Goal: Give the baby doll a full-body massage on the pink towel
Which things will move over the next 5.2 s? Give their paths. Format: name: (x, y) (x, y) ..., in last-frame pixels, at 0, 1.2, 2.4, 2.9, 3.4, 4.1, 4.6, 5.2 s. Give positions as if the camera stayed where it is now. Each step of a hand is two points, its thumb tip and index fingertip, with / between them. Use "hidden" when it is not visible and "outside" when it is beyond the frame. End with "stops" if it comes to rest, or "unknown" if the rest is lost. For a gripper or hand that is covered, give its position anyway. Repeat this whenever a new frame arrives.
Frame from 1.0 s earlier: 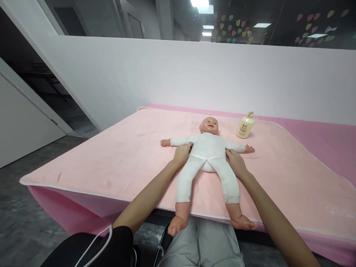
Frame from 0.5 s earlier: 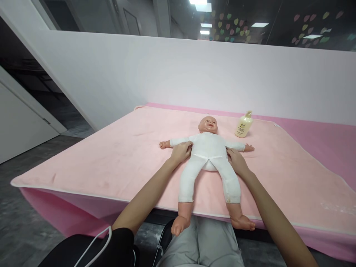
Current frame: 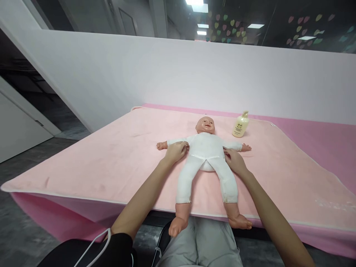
left hand: (185, 147)/(188, 145) (186, 145)/(188, 142) (231, 147)/(233, 144) (247, 137)/(244, 142) (243, 140)/(241, 145) (165, 141)/(162, 146) (172, 141)/(167, 132) (168, 138)/(170, 133)
right hand: (226, 155)/(222, 153) (235, 149)/(233, 147) (246, 137)/(245, 138) (245, 138)/(244, 142) (248, 140)/(242, 144) (246, 147)/(247, 144) (179, 137)/(175, 129) (164, 134)/(162, 137)

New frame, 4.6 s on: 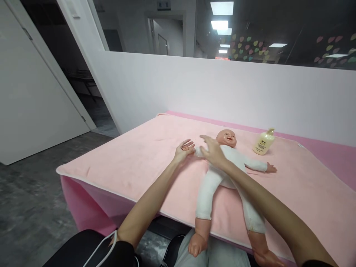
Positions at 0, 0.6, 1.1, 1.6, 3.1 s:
left hand: (195, 149)/(190, 139) (192, 146)/(193, 141) (184, 139)/(189, 146) (183, 143)/(186, 147) (208, 157)/(210, 157)
right hand: (203, 147)/(200, 138) (188, 141)/(186, 144) (187, 140)/(186, 143) (191, 155)/(188, 150) (259, 198)/(246, 199)

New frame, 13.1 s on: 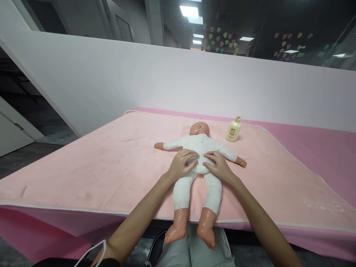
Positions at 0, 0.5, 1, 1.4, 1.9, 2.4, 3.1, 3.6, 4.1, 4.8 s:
left hand: (197, 161)/(200, 158) (194, 151)/(197, 150) (197, 155)/(201, 155) (199, 157)/(201, 154) (198, 157)/(200, 158) (198, 157)/(201, 157) (198, 149)/(199, 149) (198, 150)/(200, 148) (197, 144)/(199, 141) (195, 145)/(198, 143)
right hand: (204, 162)/(202, 157) (204, 160)/(201, 164) (203, 161)/(202, 163) (204, 160)/(203, 163) (205, 158)/(203, 159) (205, 153)/(204, 155) (205, 151)/(203, 152) (204, 148)/(203, 149) (204, 149)/(202, 150) (205, 142)/(205, 144)

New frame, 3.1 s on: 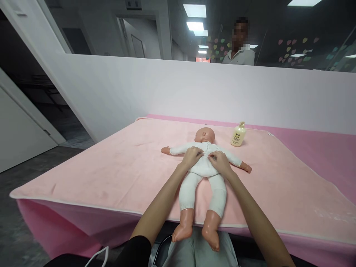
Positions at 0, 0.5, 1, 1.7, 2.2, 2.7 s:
left hand: (203, 154)/(204, 154) (203, 154)/(205, 152) (202, 149)/(204, 146) (200, 149)/(203, 147) (199, 147)/(202, 145) (185, 146)/(189, 146)
right hand: (210, 156)/(207, 156) (209, 152)/(207, 154) (209, 153)/(207, 154) (209, 147)/(209, 149) (209, 147)/(210, 147) (234, 136)/(234, 133)

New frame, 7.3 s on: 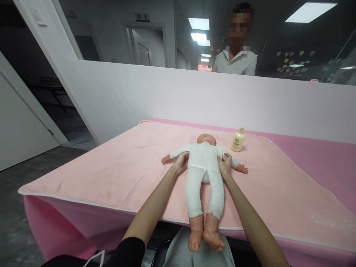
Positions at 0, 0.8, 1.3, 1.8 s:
left hand: (191, 153)/(192, 154) (166, 152)/(152, 150) (191, 156)/(193, 152) (195, 159)/(194, 151)
right hand: (218, 156)/(225, 155) (228, 159)/(229, 158) (223, 160)/(223, 162) (216, 157)/(216, 161)

